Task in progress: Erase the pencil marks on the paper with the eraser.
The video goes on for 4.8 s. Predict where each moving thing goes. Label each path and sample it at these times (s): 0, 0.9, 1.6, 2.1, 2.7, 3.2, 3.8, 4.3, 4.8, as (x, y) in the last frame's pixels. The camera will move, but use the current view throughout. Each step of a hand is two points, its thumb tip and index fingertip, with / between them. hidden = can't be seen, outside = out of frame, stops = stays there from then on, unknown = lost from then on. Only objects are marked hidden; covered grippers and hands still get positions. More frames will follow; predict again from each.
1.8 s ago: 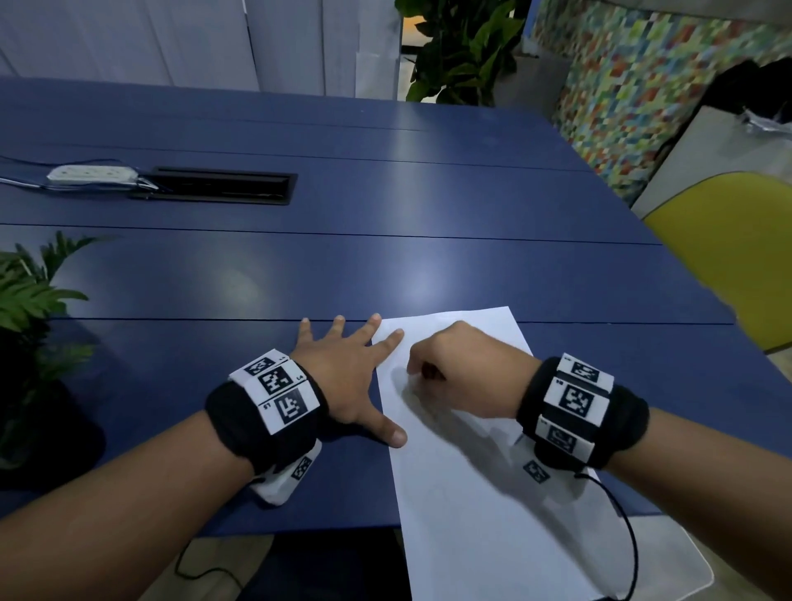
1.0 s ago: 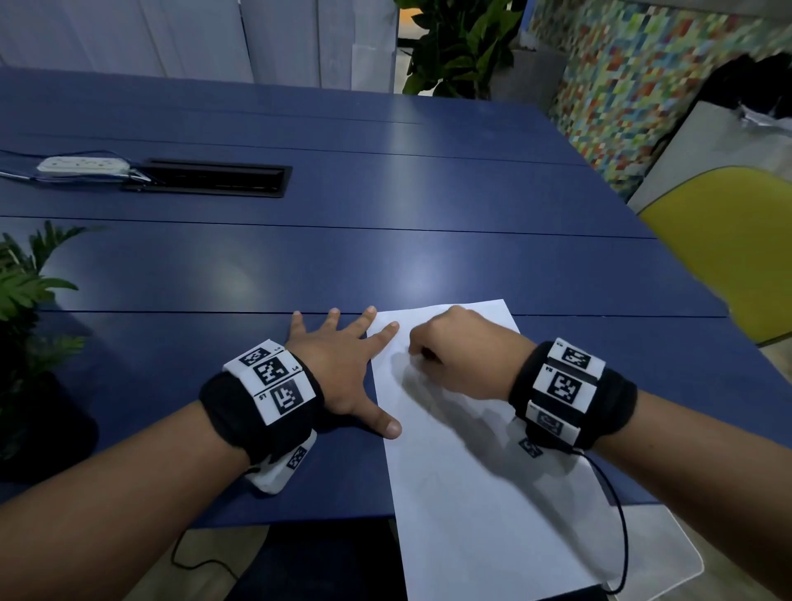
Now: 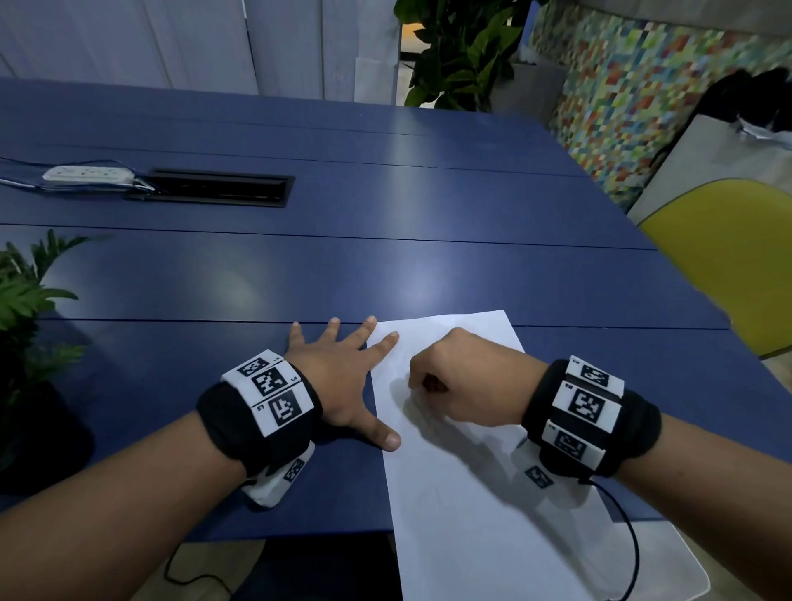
small white eraser: hidden hidden hidden (443, 372) (445, 373) (468, 377) (495, 382) (482, 380) (469, 378)
left hand: (400, 447)/(395, 331) (400, 448)/(390, 329) (400, 448)/(390, 329) (399, 447)/(389, 330) (400, 449)/(389, 331) (400, 448)/(389, 332) (397, 450)/(392, 333) (420, 455)/(419, 331) (420, 455)/(417, 332)
right hand: (434, 391)/(423, 398) (437, 389)/(426, 393) (442, 390)/(430, 399) (454, 367)/(454, 376) (455, 368)/(453, 377) (429, 389)/(429, 398) (499, 380)/(500, 379) (456, 374)/(453, 384) (448, 395)/(455, 403)

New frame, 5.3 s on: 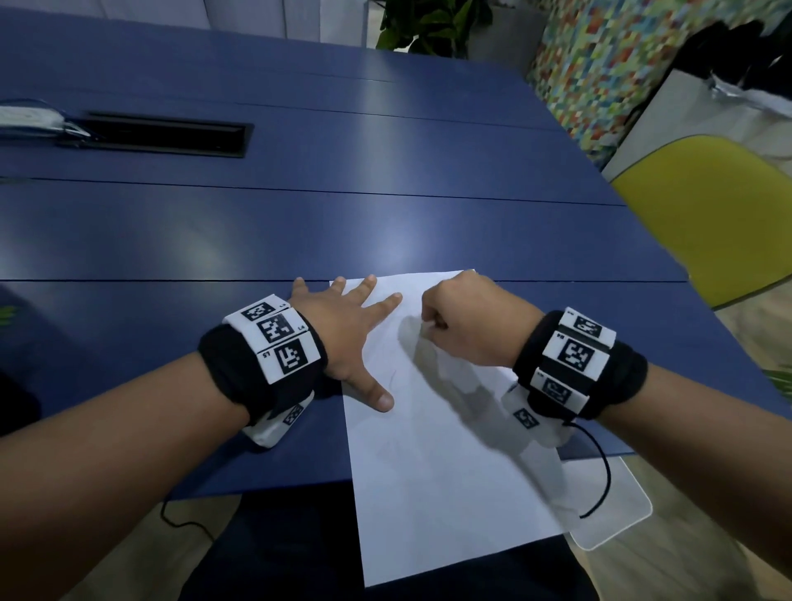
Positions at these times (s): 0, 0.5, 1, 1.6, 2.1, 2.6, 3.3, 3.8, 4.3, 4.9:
small white eraser: (426, 330) (417, 346) hidden hidden (433, 332) (477, 355) (439, 324) hidden hidden (467, 344)
left hand: (391, 409)/(397, 292) (391, 408)/(399, 291) (390, 409)/(404, 295) (392, 409)/(402, 293) (392, 409)/(401, 292) (396, 396)/(398, 289) (391, 401)/(413, 288) (391, 399)/(414, 287) (391, 399)/(408, 282) (411, 403)/(436, 294)
right hand: (436, 324)/(442, 332) (428, 338)/(430, 346) (438, 330)/(430, 338) (431, 335)/(431, 343) (445, 327)/(440, 333) (481, 356)/(484, 356) (448, 321)/(445, 327) (430, 337)/(431, 346) (426, 331)/(429, 341) (469, 339)/(469, 342)

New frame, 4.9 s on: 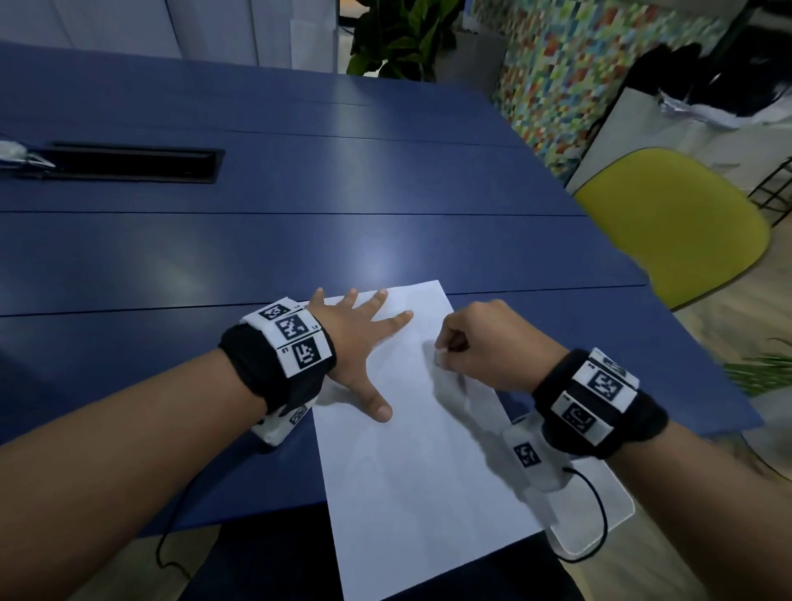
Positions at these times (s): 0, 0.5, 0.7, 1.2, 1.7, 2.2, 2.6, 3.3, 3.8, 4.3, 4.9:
white sheet of paper: (408, 415) (408, 415) (408, 415) (408, 415) (408, 415) (390, 419) (376, 413) stops
small white eraser: (439, 357) (421, 337) (419, 348) (419, 341) (420, 334) (448, 340) (435, 345) (429, 355) (426, 341) (424, 367) (436, 361)
left hand: (388, 419)/(408, 310) (389, 417)/(404, 305) (387, 419)/(405, 306) (387, 419)/(405, 305) (388, 417)/(404, 307) (371, 420)/(408, 308) (386, 426)/(412, 312) stops
right hand: (441, 352)/(442, 355) (429, 331)/(425, 338) (429, 342)/(430, 350) (426, 353)/(431, 360) (430, 331)/(432, 339) (453, 335)/(451, 338) (440, 340)/(437, 342) (439, 350)/(438, 357) (434, 338)/(438, 346) (432, 361)/(435, 370) (443, 356)/(445, 364)

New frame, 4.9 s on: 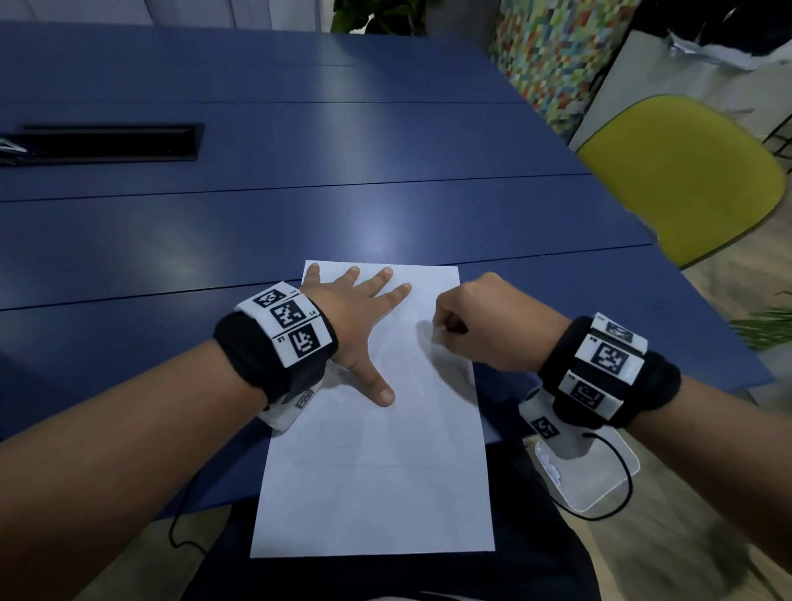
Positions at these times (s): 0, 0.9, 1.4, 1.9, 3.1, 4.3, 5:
white sheet of paper: (377, 390) (377, 390) (377, 390) (387, 389) (397, 363) stops
small white eraser: (437, 335) (444, 345) (443, 357) (435, 403) hidden hidden hidden
left hand: (389, 405)/(405, 282) (390, 403)/(405, 282) (411, 386)/(412, 279) (328, 411)/(333, 309) (348, 411)/(320, 292) (348, 409)/(330, 292) (349, 410)/(331, 293)
right hand: (444, 329)/(446, 337) (454, 329)/(453, 340) (448, 353)/(441, 351) (446, 397)/(440, 403) (372, 339)/(374, 352) (374, 330)/(372, 340) (356, 355)/(351, 362)

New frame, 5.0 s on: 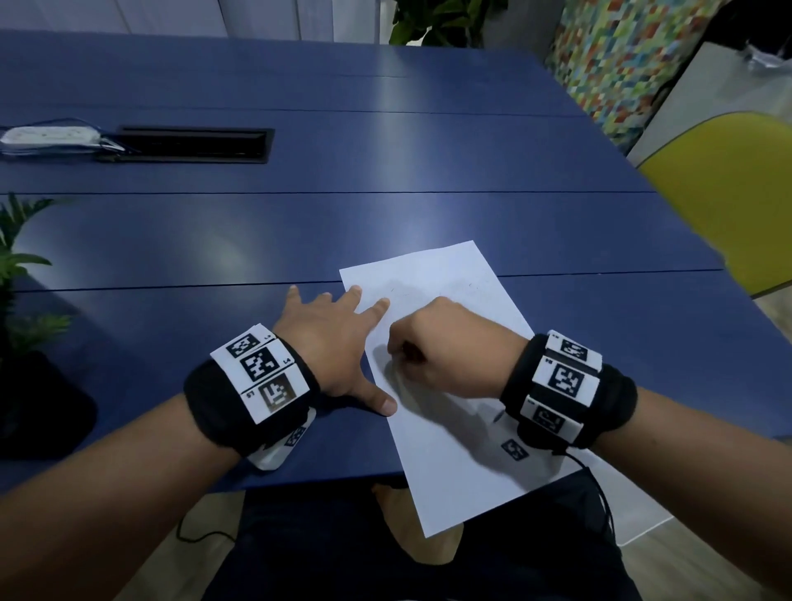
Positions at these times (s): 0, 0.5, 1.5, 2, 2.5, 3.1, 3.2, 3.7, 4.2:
white sheet of paper: (447, 368) (447, 368) (447, 368) (470, 376) (453, 361) stops
small white eraser: hidden (419, 336) (413, 330) hidden hidden (456, 334) (442, 348) (445, 334) (424, 357)
left hand: (399, 410)/(387, 296) (399, 409)/(385, 295) (400, 410)/(385, 296) (402, 394)/(376, 319) (409, 404)/(412, 293) (412, 403)/(410, 289) (413, 404)/(411, 291) (413, 404)/(409, 289) (414, 405)/(406, 287)
right hand: (410, 357)/(405, 364) (423, 338)/(418, 338) (425, 330)/(419, 332) (468, 364)/(456, 368) (453, 341)/(448, 347) (463, 334)/(452, 332) (449, 346)/(441, 346) (453, 333)/(447, 337) (436, 352)/(434, 356)

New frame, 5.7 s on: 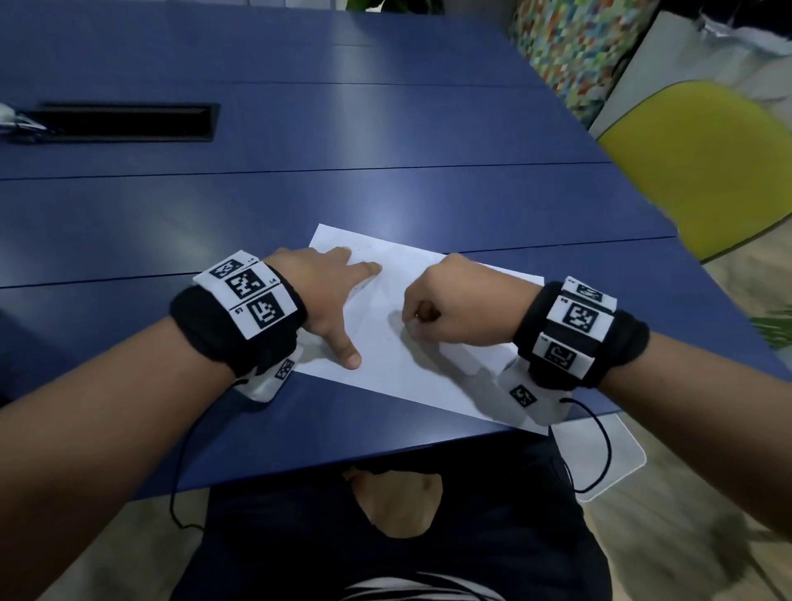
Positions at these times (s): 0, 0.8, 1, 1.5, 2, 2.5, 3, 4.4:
white sheet of paper: (415, 325) (407, 333) (409, 334) (409, 334) (409, 334) (416, 354) (408, 367) (405, 373)
small white eraser: (411, 326) (445, 324) (426, 312) (420, 307) (436, 293) (453, 329) (438, 307) (442, 275)
left hand: (360, 373)/(375, 264) (362, 373)/(369, 279) (365, 376)/(384, 271) (363, 377)/(387, 276) (364, 377)/(385, 274) (332, 335)/(355, 245) (347, 340)/(375, 272) (342, 363)/(392, 264)
right hand: (418, 322)/(413, 325) (445, 321)/(442, 324) (429, 311)/(423, 312) (429, 305)/(421, 308) (443, 294)/(434, 294) (465, 323)/(457, 331) (440, 307)/(434, 305) (444, 275)/(439, 275)

